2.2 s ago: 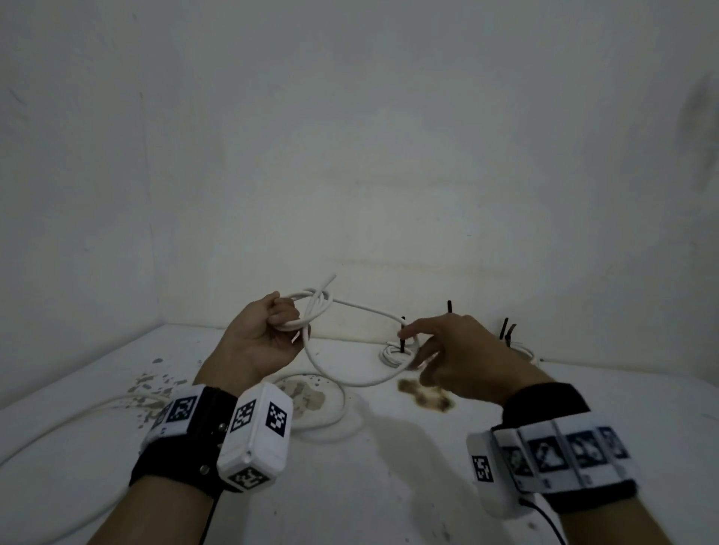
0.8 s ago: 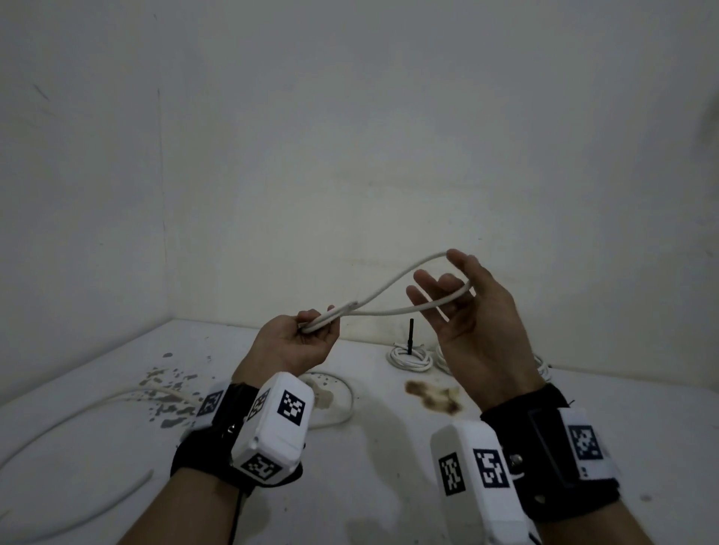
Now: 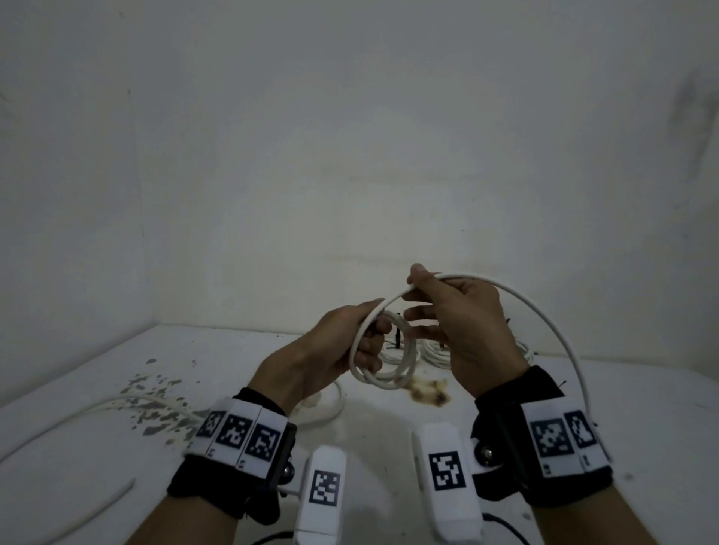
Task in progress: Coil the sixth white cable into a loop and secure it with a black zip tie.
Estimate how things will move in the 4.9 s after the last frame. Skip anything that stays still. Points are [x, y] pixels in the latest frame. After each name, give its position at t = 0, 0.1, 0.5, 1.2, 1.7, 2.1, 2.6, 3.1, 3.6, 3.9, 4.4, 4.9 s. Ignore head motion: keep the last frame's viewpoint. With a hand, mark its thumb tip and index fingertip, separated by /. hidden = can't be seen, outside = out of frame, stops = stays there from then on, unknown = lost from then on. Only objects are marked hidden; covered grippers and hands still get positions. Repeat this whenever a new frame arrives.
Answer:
white cable: [388, 343] [392, 346] [369, 332] [348, 314] [369, 327] [361, 311] [282, 319] [332, 323] [367, 345] [363, 351] [373, 375] [379, 362]
left hand: [382, 302]/[382, 333] [384, 307]/[384, 332] [359, 292]/[355, 316] [327, 291]/[319, 304] [344, 298]/[354, 321] [326, 266]/[337, 307] [263, 296]/[254, 312] [334, 277]/[356, 303] [366, 291]/[386, 331] [373, 278]/[364, 332] [359, 271]/[368, 352] [393, 303]/[370, 337]
right hand: [411, 264]/[404, 286] [417, 269]/[409, 293] [441, 264]/[428, 286] [410, 316]/[416, 325] [351, 351]/[372, 352] [365, 306]/[372, 278] [328, 303]/[320, 351] [343, 283]/[336, 320] [387, 287]/[388, 298] [380, 305]/[390, 319] [385, 324]/[379, 348] [380, 307]/[380, 336]

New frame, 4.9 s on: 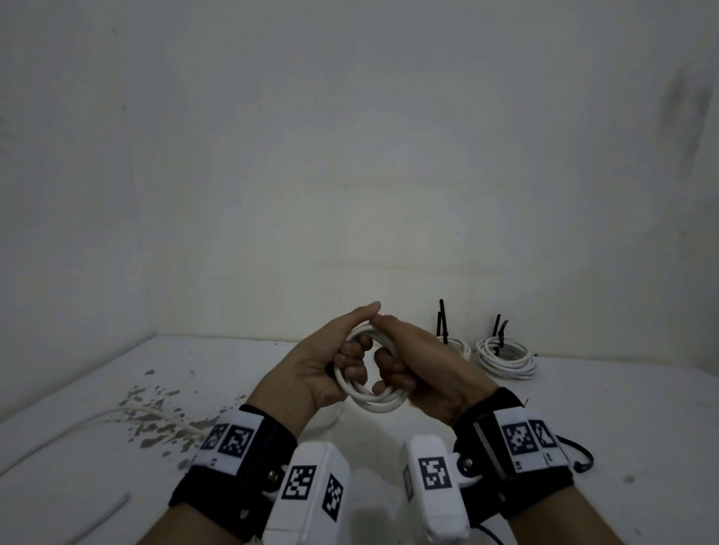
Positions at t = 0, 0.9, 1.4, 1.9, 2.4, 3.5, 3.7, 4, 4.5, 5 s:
white cable: [372, 369] [371, 347] [375, 378] [424, 422] [484, 423] [380, 369] [373, 370] [350, 364] [352, 362] [350, 370]
black zip tie: [576, 448] [576, 448] [576, 448] [588, 445] [595, 443] [411, 308] [352, 304] [328, 302] [320, 300] [353, 304]
left hand: [384, 309]/[362, 343] [358, 285]/[364, 327] [369, 336]/[367, 361] [402, 375]/[410, 399] [461, 373]/[474, 401] [351, 336]/[363, 358] [344, 323]/[355, 355] [347, 320]/[357, 348] [343, 319]/[344, 326] [358, 324]/[363, 323]
right hand: [372, 313]/[372, 342] [387, 301]/[385, 314] [379, 329]/[385, 345] [430, 360]/[431, 384] [600, 473]/[583, 465] [406, 344]/[413, 337] [373, 345]/[370, 331] [367, 348]/[357, 336] [352, 365]/[353, 358] [375, 321]/[384, 303]

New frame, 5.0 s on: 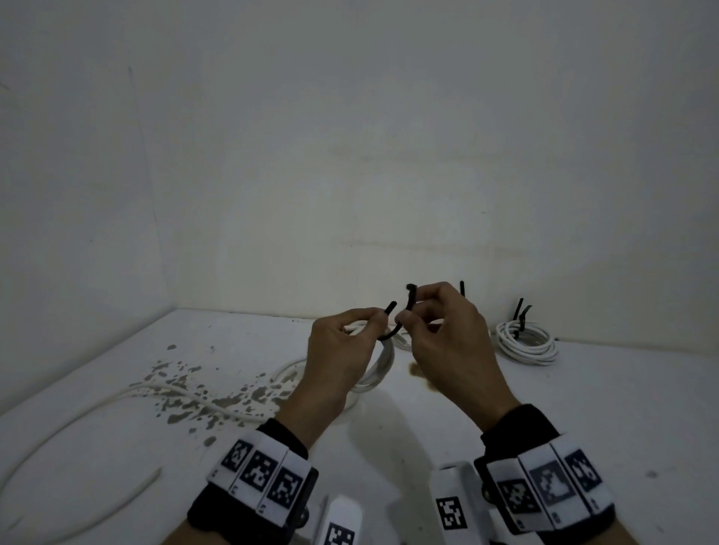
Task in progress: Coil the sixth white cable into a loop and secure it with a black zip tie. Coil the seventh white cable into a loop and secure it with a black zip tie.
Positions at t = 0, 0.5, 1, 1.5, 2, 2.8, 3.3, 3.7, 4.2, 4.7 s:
white cable: [373, 360] [357, 336] [367, 331] [369, 342] [359, 361] [349, 368] [348, 334] [361, 320] [365, 330] [365, 330]
black zip tie: [398, 323] [389, 320] [400, 330] [404, 329] [375, 352] [322, 335] [342, 287] [358, 289] [329, 310] [329, 310]
white cable: [180, 390] [180, 390] [180, 390] [180, 390] [180, 390] [180, 390] [180, 390] [180, 390] [180, 390] [180, 406]
left hand: [381, 313]/[387, 312] [377, 307]/[383, 309] [390, 313]/[391, 312] [382, 305]/[389, 316] [376, 315]/[381, 329] [346, 310]/[361, 334] [332, 316]/[350, 333] [338, 309]/[336, 319] [307, 330]/[303, 335] [164, 396]/[155, 385]
right hand: [400, 312]/[410, 293] [396, 312]/[395, 291] [396, 315]/[395, 319] [407, 325]/[424, 334] [423, 333]/[451, 368] [413, 284]/[421, 323] [372, 357]/[377, 357] [374, 339]/[379, 339] [331, 349]/[329, 355] [211, 416]/[225, 399]

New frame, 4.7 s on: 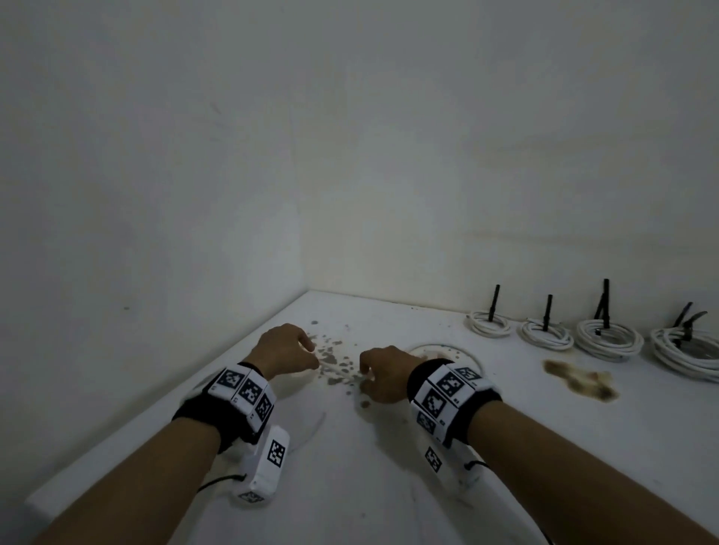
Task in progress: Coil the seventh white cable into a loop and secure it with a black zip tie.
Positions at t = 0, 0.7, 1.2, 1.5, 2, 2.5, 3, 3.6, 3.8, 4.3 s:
white cable: [339, 372] [317, 267] [394, 330] [488, 297] [535, 301] [560, 328] [552, 335] [490, 310] [472, 304] [472, 314]
left hand: [324, 362]/[315, 352] [295, 333]/[291, 360] [375, 238]/[390, 242] [473, 285]/[490, 304] [505, 245]/[488, 277] [556, 283]/[521, 314] [544, 298]/[501, 317] [495, 279]/[443, 300] [472, 279]/[414, 296] [477, 272]/[467, 302]
right hand: [363, 383]/[370, 371] [408, 208]/[403, 214] [442, 368]/[459, 387] [517, 253]/[537, 256] [544, 279]/[538, 279] [571, 289]/[580, 279] [572, 288]/[596, 295] [605, 283]/[617, 294] [610, 276]/[630, 288] [484, 283]/[473, 301]

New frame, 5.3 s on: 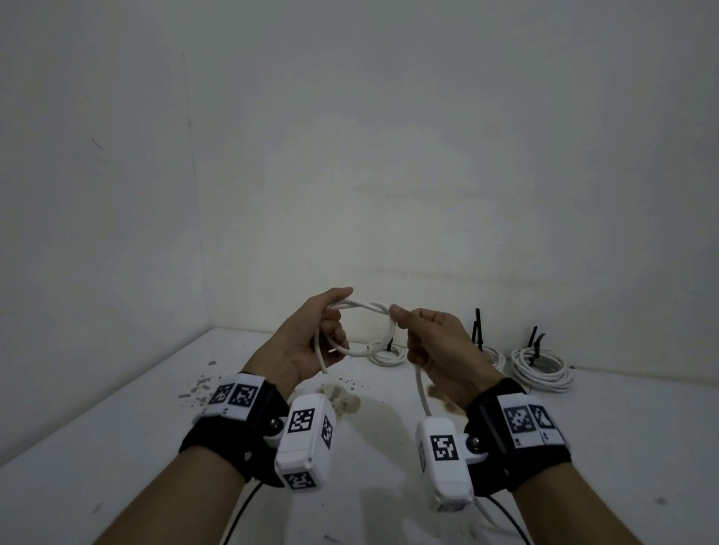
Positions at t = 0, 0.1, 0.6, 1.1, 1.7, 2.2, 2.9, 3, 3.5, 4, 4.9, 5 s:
white cable: [359, 329] [360, 330] [378, 335] [362, 343] [387, 333] [383, 331] [388, 332] [381, 329] [376, 319] [377, 323] [331, 336] [336, 339]
left hand: [353, 292]/[325, 316] [353, 291]/[324, 317] [348, 302]/[350, 318] [332, 291]/[342, 300] [377, 294]/[378, 325] [336, 290]/[343, 333] [352, 305]/[362, 340] [350, 304]/[357, 337] [341, 291]/[348, 321] [341, 288]/[342, 322] [294, 317]/[302, 330] [302, 320]/[306, 327]
right hand: [392, 309]/[404, 328] [391, 314]/[413, 332] [398, 359]/[402, 384] [408, 372]/[404, 373] [435, 348]/[450, 357] [464, 285]/[458, 300] [428, 304]/[423, 309] [392, 330]/[397, 335] [386, 342]/[383, 344] [424, 342]/[429, 357] [444, 337]/[430, 348] [423, 349]/[410, 369]

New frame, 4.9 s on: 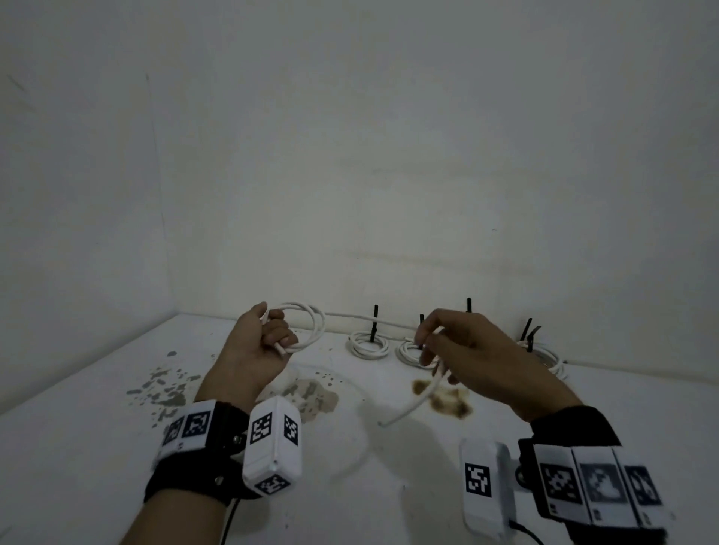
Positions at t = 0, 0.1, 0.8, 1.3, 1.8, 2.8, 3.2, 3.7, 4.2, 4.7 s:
white cable: [303, 326] [309, 329] [369, 345] [382, 359] [387, 350] [364, 357] [364, 346] [337, 327] [339, 334] [380, 354]
left hand: [263, 303]/[270, 318] [272, 307]/[275, 315] [370, 304]/[405, 308] [386, 296]/[365, 331] [375, 281]/[364, 329] [341, 291]/[343, 332] [340, 297]/[339, 322] [322, 286]/[299, 315] [335, 276]/[334, 318] [383, 292]/[384, 329]
right hand: [435, 329]/[418, 342] [410, 344]/[394, 367] [374, 307]/[365, 316] [413, 307]/[432, 325] [402, 338]/[401, 330] [384, 337]/[374, 343] [361, 340]/[365, 348] [398, 343]/[382, 333] [409, 334]/[394, 334] [389, 303]/[393, 334]

